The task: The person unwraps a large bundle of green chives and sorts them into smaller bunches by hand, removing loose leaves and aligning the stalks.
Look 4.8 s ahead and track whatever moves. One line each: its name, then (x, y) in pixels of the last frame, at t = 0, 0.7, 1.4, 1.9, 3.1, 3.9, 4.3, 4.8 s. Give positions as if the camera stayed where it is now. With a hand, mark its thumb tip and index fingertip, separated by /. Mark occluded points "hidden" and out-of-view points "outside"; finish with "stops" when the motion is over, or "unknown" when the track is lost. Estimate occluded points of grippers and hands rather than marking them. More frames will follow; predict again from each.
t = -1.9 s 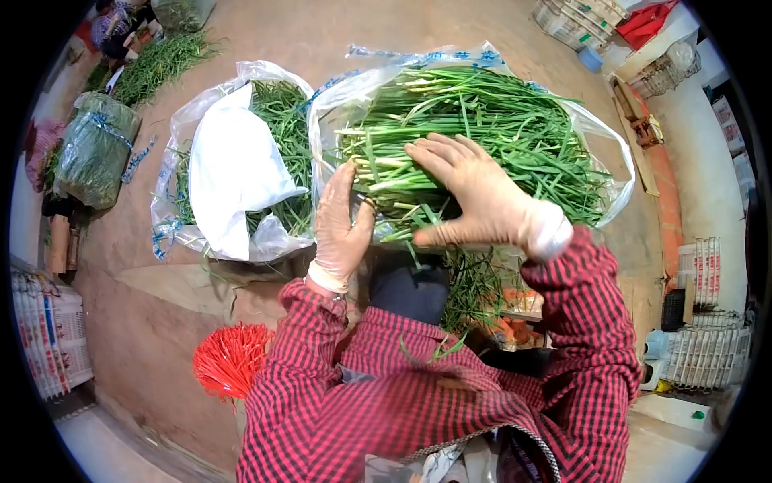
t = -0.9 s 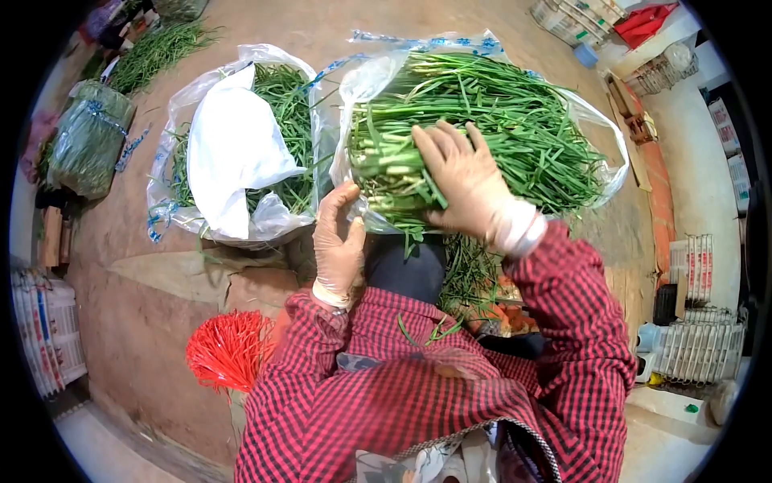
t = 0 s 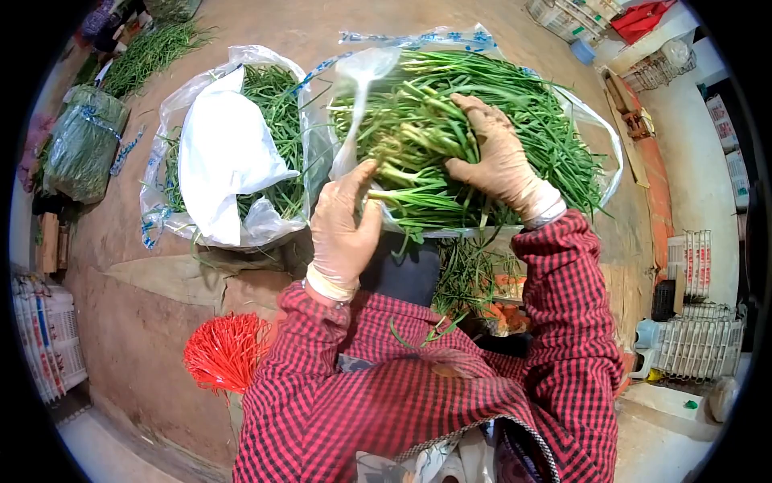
bunch of green chives: (464, 142) (500, 174) (483, 170) (501, 149) (520, 144) (697, 263) (639, 291) (533, 365)
left hand: (370, 203)/(370, 165) (369, 223)/(359, 194) (429, 190)/(424, 168) (397, 208)/(392, 159) (481, 112)/(496, 99) (477, 106)/(482, 92) (636, 331)/(645, 291) (533, 321)/(542, 336)
right hand: (452, 161)/(459, 98) (478, 177)/(505, 111) (436, 194)/(460, 118) (475, 168)/(500, 112) (496, 160)/(516, 109) unknown

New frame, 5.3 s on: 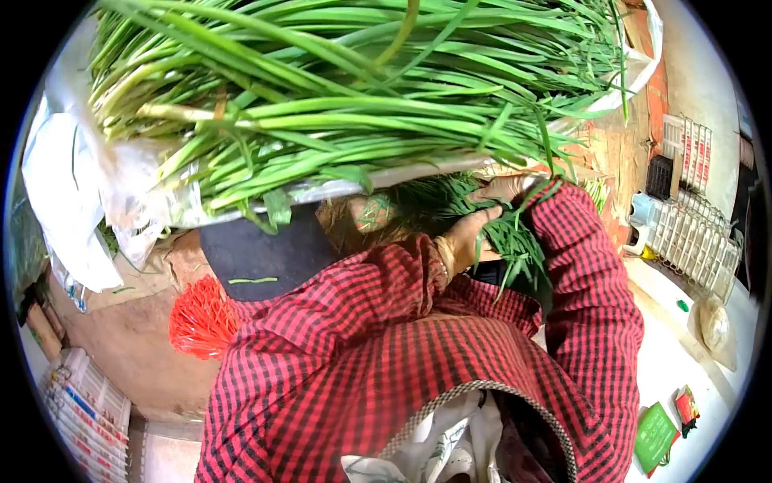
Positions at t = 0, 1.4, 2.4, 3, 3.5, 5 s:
bunch of green chives: (476, 215) (490, 178) (480, 244) (416, 327) (391, 325) (426, 322)
left hand: (495, 209)/(509, 219) (502, 200)/(517, 229) (455, 310)/(461, 283) (390, 392)/(386, 366) (367, 404)/(359, 378) (362, 394)/(365, 363)
right hand: (472, 194)/(480, 168) (532, 206)/(539, 185) (544, 214)/(523, 186) (522, 170)/(520, 152) (521, 256)/(530, 195) (496, 284)/(507, 233)

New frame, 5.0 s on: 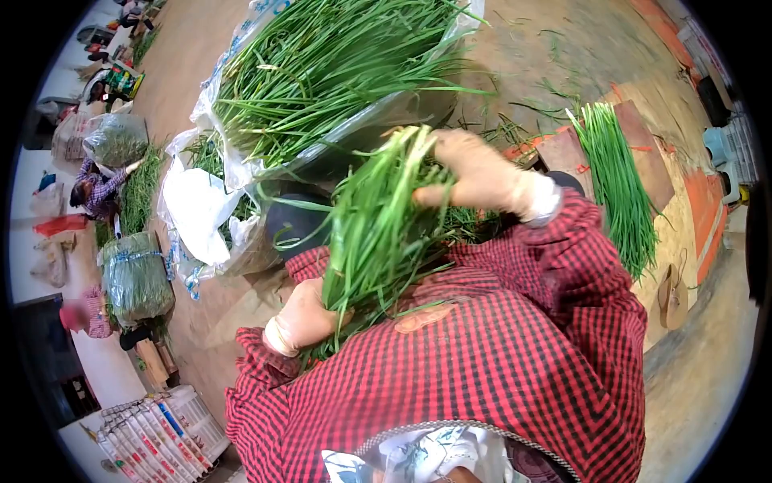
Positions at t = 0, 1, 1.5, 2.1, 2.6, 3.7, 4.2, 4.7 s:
bunch of green chives: (376, 229) (366, 250) (360, 265) (370, 284) (386, 274) (342, 253) (360, 243) (362, 237)
left hand: (347, 315)/(352, 287) (309, 314)/(333, 252) (299, 323)/(324, 272) (308, 328)/(341, 282) (316, 329)/(342, 287) (307, 333)/(308, 305) (320, 332)/(325, 314) (332, 328)/(339, 287)
right hand: (425, 187)/(418, 150) (432, 195)/(436, 159) (466, 189)/(462, 183) (385, 223)/(378, 203) (404, 180)/(400, 165) (505, 161)/(505, 146) (441, 138)/(437, 135) (411, 206)/(420, 195)

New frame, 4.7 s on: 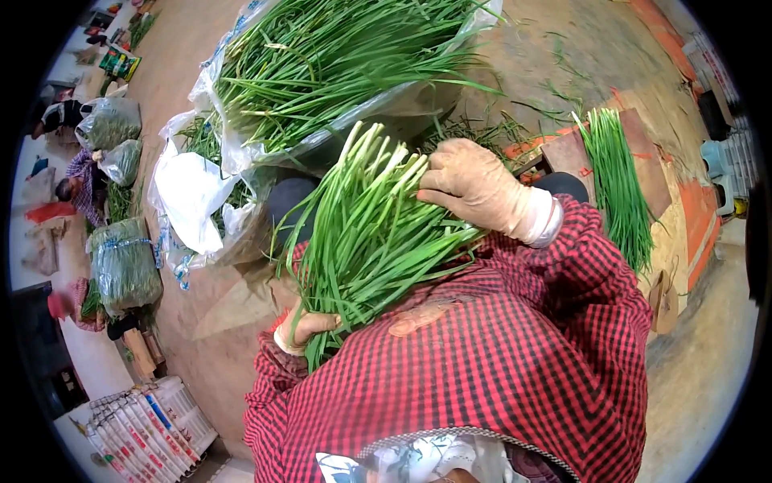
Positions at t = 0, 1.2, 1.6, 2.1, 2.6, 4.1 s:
bunch of green chives: (368, 229) (388, 245) (384, 247) (387, 250) (391, 265) (379, 241)
left hand: (335, 325)/(341, 282) (352, 327)/(362, 294) (353, 329)/(360, 298) (353, 330)/(364, 292) (359, 327)/(373, 296) (336, 332)/(349, 302)
right hand: (426, 201)/(435, 190) (443, 171)/(440, 148) (403, 212)/(399, 191) (484, 118)/(488, 112) (365, 205)/(364, 205) (451, 205)/(448, 206)

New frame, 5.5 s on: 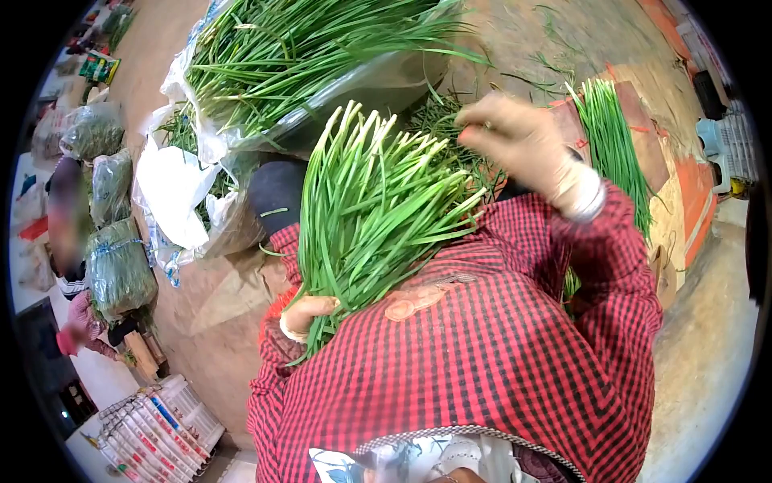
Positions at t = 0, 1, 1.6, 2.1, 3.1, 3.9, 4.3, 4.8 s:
bunch of green chives: (368, 217) (348, 210) (332, 207) (325, 212) (377, 207) (368, 199) (393, 143) (512, 108)
left hand: (330, 307)/(346, 280) (337, 307)/(347, 275) (302, 306)/(314, 302) (292, 302)/(307, 319) (350, 305)/(359, 262) (346, 300)/(350, 257) (386, 258)/(388, 208) (486, 204)/(472, 167)
right hand: (475, 138)/(475, 119) (453, 152)/(443, 152) (453, 168)/(450, 165) (491, 132)/(488, 126) (421, 154)/(426, 128) (563, 88)/(566, 86) (471, 230)/(429, 214) (496, 155)/(473, 127)

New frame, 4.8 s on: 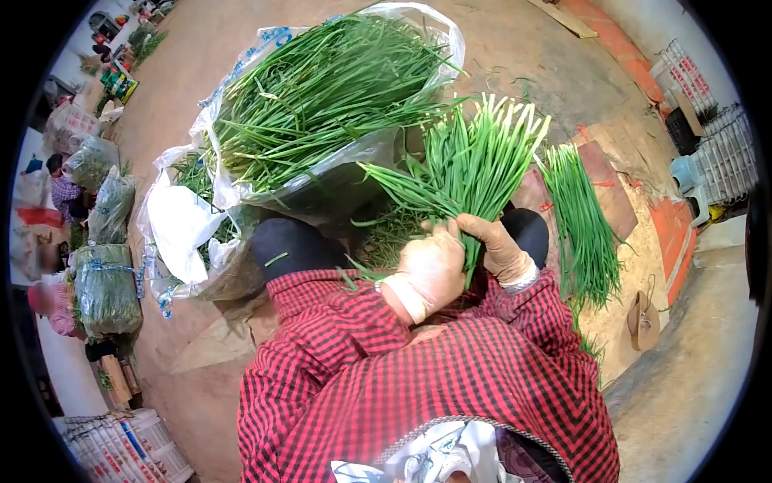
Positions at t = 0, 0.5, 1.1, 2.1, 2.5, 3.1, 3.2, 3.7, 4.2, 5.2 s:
bunch of green chives: (476, 181) (531, 190) (510, 220) (504, 227) (508, 231) (485, 242) (484, 242) (506, 225) (501, 225) (403, 236)
left hand: (456, 262)/(444, 231) (436, 191)/(431, 167) (420, 177)/(417, 174) (409, 209)/(409, 187) (374, 187)/(373, 172) (417, 218)/(413, 208) (414, 216)/(409, 210) (401, 239)/(405, 235) (391, 221)/(391, 228) (349, 214)/(374, 172)
right hand: (461, 220)/(444, 198) (533, 239)/(517, 210) (517, 289)/(504, 249) (515, 291)/(502, 263) (518, 295)/(504, 266) (504, 301)/(489, 272) (504, 299)/(489, 271) (521, 284)/(508, 260) (519, 284)/(507, 258) (418, 276)/(434, 205)

